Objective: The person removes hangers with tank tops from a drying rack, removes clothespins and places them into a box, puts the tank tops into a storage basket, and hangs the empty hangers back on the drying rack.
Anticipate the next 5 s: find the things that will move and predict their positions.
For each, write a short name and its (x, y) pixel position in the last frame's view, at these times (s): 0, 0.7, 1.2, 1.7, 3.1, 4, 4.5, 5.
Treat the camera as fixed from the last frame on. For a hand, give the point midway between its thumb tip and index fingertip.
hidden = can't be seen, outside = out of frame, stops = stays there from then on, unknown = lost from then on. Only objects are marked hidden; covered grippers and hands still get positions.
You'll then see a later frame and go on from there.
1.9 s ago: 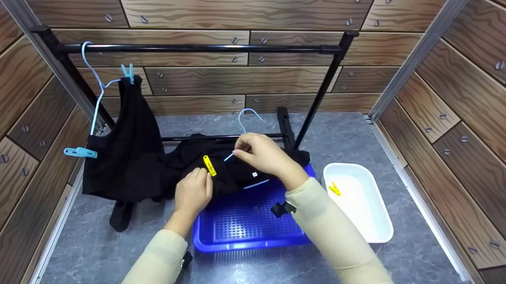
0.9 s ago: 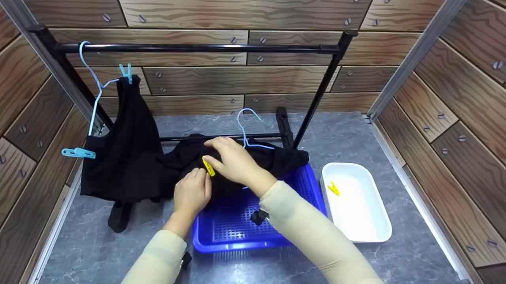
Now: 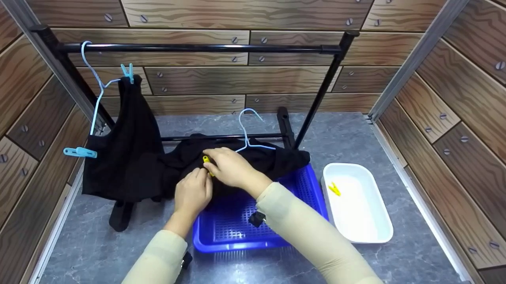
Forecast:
yellow clothespin: (208, 164) (206, 163) (207, 164) (208, 165) (210, 162) (214, 156) (227, 151) (243, 144)
right hand: (214, 161) (214, 166) (214, 166) (214, 166) (216, 160) (221, 157) (232, 151) (249, 145)

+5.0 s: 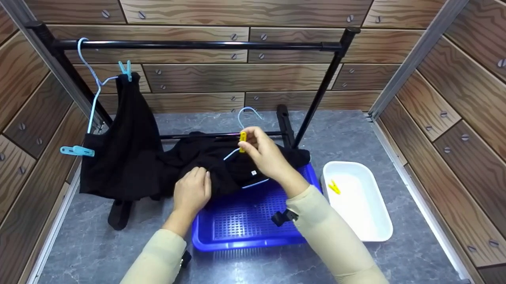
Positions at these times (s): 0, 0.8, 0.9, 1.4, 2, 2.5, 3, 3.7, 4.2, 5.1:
yellow clothespin: (243, 142) (291, 137) (301, 137) (336, 145) (355, 165) (356, 179) (356, 185) (358, 196) (357, 203) (354, 206)
right hand: (249, 143) (297, 138) (305, 137) (341, 146) (358, 162) (357, 177) (356, 183) (360, 194) (358, 198) (355, 202)

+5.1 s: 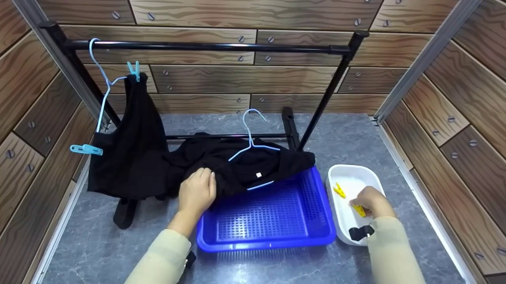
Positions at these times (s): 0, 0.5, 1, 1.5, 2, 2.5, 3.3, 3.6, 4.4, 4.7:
right hand: (360, 206) (362, 201) (363, 194) (359, 183) (348, 169) (335, 163) (312, 160) (307, 158) (303, 159) (304, 161)

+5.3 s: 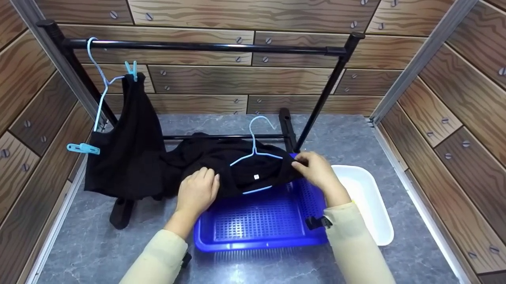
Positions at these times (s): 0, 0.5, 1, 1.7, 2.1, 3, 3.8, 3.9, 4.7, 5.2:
light blue wire hanger: (255, 153) (255, 154) (256, 156) (250, 156) (247, 154) (238, 146) stops
left hand: (223, 180) (227, 177) (230, 175) (224, 175) (222, 174) (219, 167) stops
right hand: (300, 166) (292, 167) (293, 167) (302, 169) (310, 165) (313, 160) (316, 160) (316, 160) (311, 162) (301, 168)

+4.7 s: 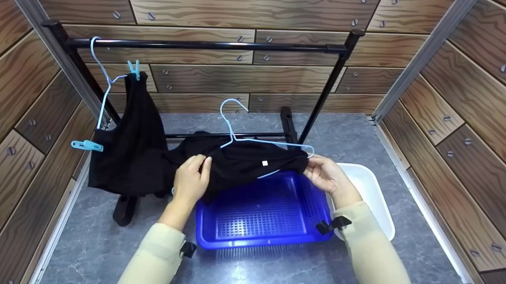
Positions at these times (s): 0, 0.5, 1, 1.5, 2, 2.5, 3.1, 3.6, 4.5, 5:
light blue wire hanger: (234, 140) (238, 141) (238, 143) (243, 147) (242, 148) (248, 148) (258, 144) (268, 142) (277, 142) (283, 142)
left hand: (218, 163) (221, 165) (222, 166) (224, 169) (225, 170) (226, 171) (223, 171) (222, 172) (221, 170) (216, 170)
right hand: (311, 160) (302, 166) (309, 164) (313, 160) (310, 163) (315, 163) (323, 162) (331, 161) (339, 164) (342, 165)

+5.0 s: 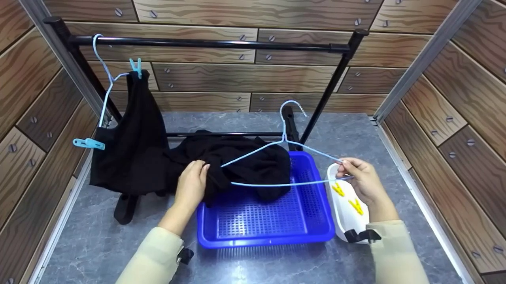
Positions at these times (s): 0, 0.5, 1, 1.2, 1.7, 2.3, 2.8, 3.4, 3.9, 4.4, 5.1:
light blue wire hanger: (285, 141) (290, 139) (294, 137) (291, 137) (282, 139) (268, 142) (264, 141) (266, 146) stops
left hand: (217, 169) (215, 169) (216, 171) (219, 169) (223, 164) (230, 167) (227, 166) stops
right hand: (344, 166) (349, 166) (350, 165) (349, 165) (340, 165) (329, 163) (325, 161) (327, 155) (331, 121) (330, 97) (332, 69)

